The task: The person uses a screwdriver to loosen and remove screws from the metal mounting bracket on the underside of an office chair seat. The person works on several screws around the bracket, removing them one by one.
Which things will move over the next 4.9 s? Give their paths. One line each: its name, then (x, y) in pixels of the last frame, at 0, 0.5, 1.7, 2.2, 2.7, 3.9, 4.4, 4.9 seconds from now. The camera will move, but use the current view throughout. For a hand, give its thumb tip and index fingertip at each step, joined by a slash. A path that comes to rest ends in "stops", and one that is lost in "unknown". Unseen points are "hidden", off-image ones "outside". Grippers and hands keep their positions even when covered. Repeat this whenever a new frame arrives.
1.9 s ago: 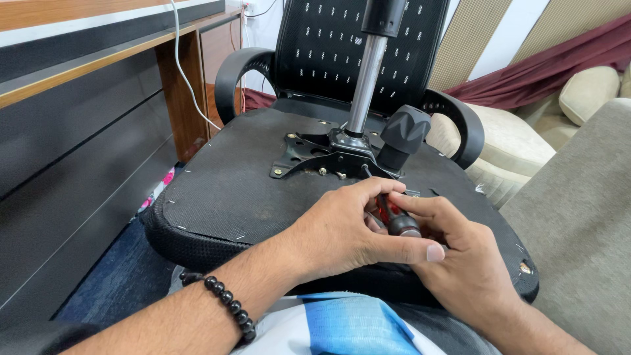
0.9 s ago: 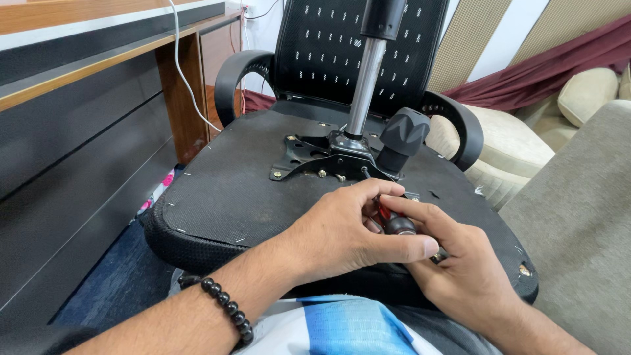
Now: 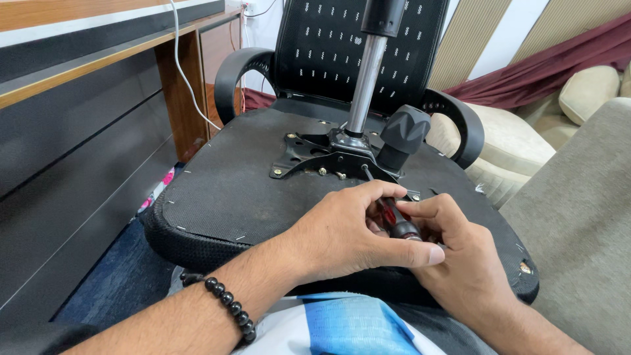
left hand: (421, 257)/(394, 201) (425, 251)/(394, 201) (428, 256)/(399, 199) (427, 259)/(399, 194) (428, 254)/(399, 203) (432, 247)/(398, 197) (429, 240)/(392, 198) (428, 254)/(399, 194)

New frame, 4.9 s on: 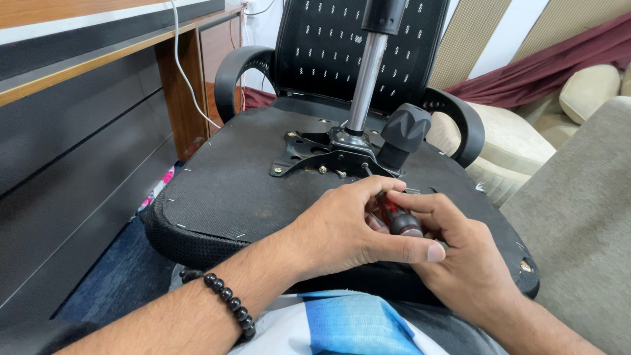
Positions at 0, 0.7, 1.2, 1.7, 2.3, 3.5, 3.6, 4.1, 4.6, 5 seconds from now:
left hand: (431, 253)/(400, 193) (428, 264)/(397, 196) (428, 267)/(399, 194) (426, 264)/(401, 190) (427, 265)/(401, 192) (427, 260)/(397, 189) (426, 259)/(399, 190) (429, 255)/(398, 187) (437, 250)/(406, 200) (434, 247)/(395, 189)
right hand: (407, 242)/(401, 201) (401, 237)/(410, 202) (394, 241)/(401, 199) (402, 247)/(391, 193) (407, 248)/(396, 193) (407, 246)/(395, 188) (405, 247)/(395, 189) (398, 236)/(407, 192) (400, 233)/(406, 188) (409, 241)/(406, 192)

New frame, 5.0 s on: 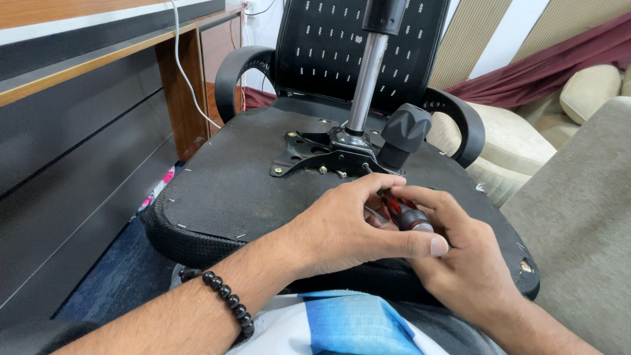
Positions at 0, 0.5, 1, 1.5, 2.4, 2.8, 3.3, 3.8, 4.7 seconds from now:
left hand: (433, 245)/(394, 188) (426, 237)/(403, 209) (431, 255)/(391, 191) (424, 255)/(394, 196) (424, 260)/(392, 191) (428, 260)/(402, 198) (428, 251)/(394, 188) (421, 248)/(386, 187) (420, 244)/(386, 186)
right hand: (408, 239)/(405, 190) (403, 247)/(399, 195) (401, 230)/(425, 206) (389, 241)/(394, 202) (397, 233)/(407, 197) (400, 245)/(399, 196) (411, 244)/(399, 193) (403, 234)/(406, 194) (400, 240)/(397, 189)

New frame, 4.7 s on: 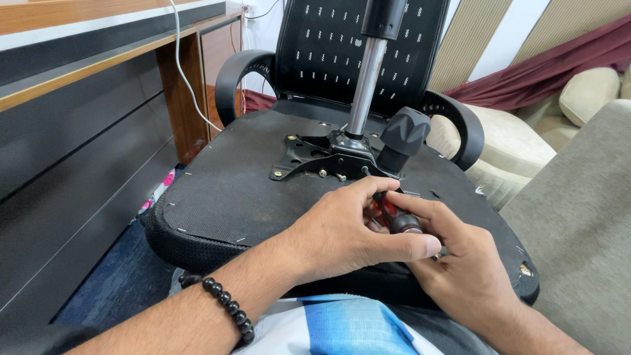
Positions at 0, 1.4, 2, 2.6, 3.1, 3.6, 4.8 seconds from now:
left hand: (420, 248)/(386, 190) (426, 247)/(390, 189) (431, 258)/(392, 194) (426, 248)/(400, 195) (438, 249)/(410, 201) (436, 247)/(414, 216) (430, 237)/(393, 199)
right hand: (400, 244)/(397, 192) (399, 250)/(392, 196) (403, 241)/(405, 196) (396, 242)/(400, 197) (399, 245)/(392, 198) (397, 244)/(392, 196) (395, 243)/(410, 205)

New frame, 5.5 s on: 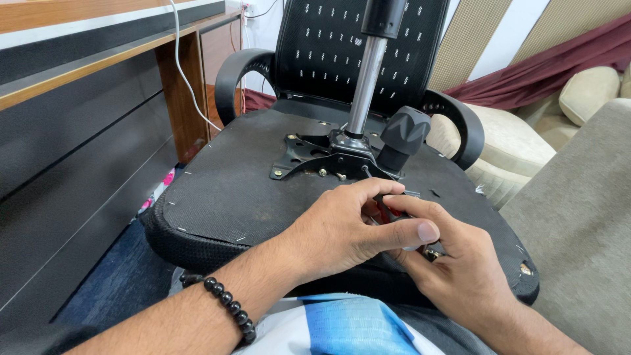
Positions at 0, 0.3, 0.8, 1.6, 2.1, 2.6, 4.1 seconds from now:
left hand: (422, 229)/(399, 202) (422, 230)/(400, 203) (429, 252)/(398, 196) stops

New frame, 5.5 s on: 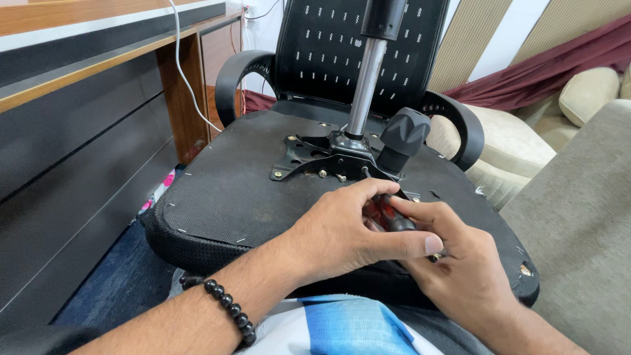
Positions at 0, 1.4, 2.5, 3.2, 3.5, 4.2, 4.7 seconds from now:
left hand: (423, 247)/(388, 197) (424, 241)/(387, 194) (428, 241)/(395, 215) (421, 251)/(387, 194) (423, 245)/(390, 191) (423, 245)/(391, 191) (431, 260)/(389, 195)
right hand: (396, 246)/(401, 205) (396, 247)/(396, 197) (395, 248)/(400, 203) (401, 245)/(401, 199) (398, 245)/(393, 195) (399, 245)/(393, 194) (404, 242)/(406, 201)

